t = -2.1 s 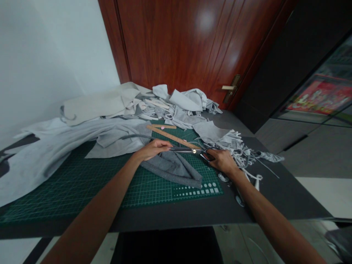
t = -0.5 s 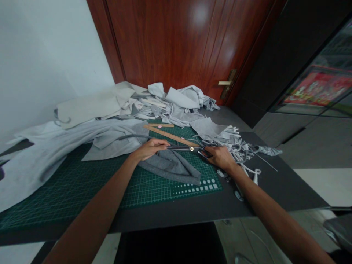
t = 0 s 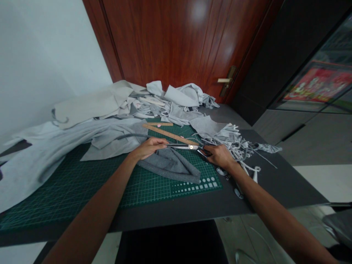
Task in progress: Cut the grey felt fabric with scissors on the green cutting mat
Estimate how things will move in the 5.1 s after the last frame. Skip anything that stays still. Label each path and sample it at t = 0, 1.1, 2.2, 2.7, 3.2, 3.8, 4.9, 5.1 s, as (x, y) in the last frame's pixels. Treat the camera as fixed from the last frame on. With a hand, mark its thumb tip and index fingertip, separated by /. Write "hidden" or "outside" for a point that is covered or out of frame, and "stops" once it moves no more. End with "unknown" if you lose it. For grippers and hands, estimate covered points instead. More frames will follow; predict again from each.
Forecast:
black-handled tailor scissors: (191, 147) (192, 147) (192, 146) (194, 144) (194, 144) (194, 144) (197, 140) (198, 139)

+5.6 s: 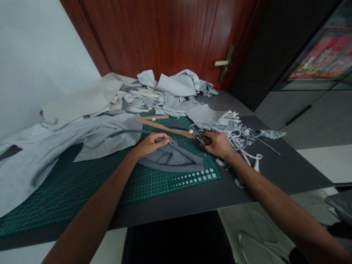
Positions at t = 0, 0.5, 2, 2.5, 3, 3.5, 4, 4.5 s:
black-handled tailor scissors: (191, 132) (189, 134) (187, 138) stops
left hand: (170, 141)/(171, 142) (168, 137)/(169, 139) (164, 141)/(166, 138) (164, 140)/(165, 139) stops

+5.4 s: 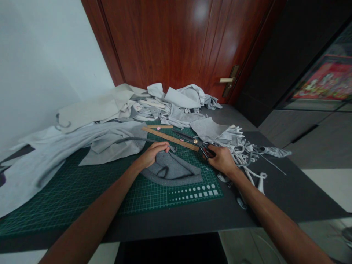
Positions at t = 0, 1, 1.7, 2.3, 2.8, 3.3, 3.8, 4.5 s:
black-handled tailor scissors: (196, 142) (194, 143) (194, 142) (194, 147) (193, 154) stops
right hand: (206, 155)/(208, 156) (204, 156)/(206, 157) (204, 156)/(206, 157) (206, 158)/(209, 161) (206, 162)/(211, 165) (205, 161)/(210, 163) stops

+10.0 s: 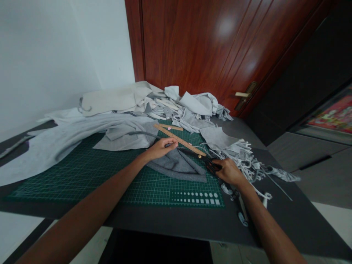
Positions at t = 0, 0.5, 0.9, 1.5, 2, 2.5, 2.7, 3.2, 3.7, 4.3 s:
left hand: (178, 145)/(177, 147) (178, 145)/(177, 147) (178, 145)/(177, 148) (178, 145)/(177, 147) (178, 145)/(176, 148) (178, 146)/(175, 149) (178, 147)/(175, 149) (176, 145)/(177, 147) (176, 147)/(169, 149) (177, 147)/(170, 148)
right hand: (213, 168)/(213, 171) (214, 168)/(213, 171) (211, 168)/(215, 172) (210, 169)/(215, 173) (210, 169)/(214, 172) (208, 169)/(214, 173) (208, 170)/(214, 174) (206, 171)/(214, 174) stops

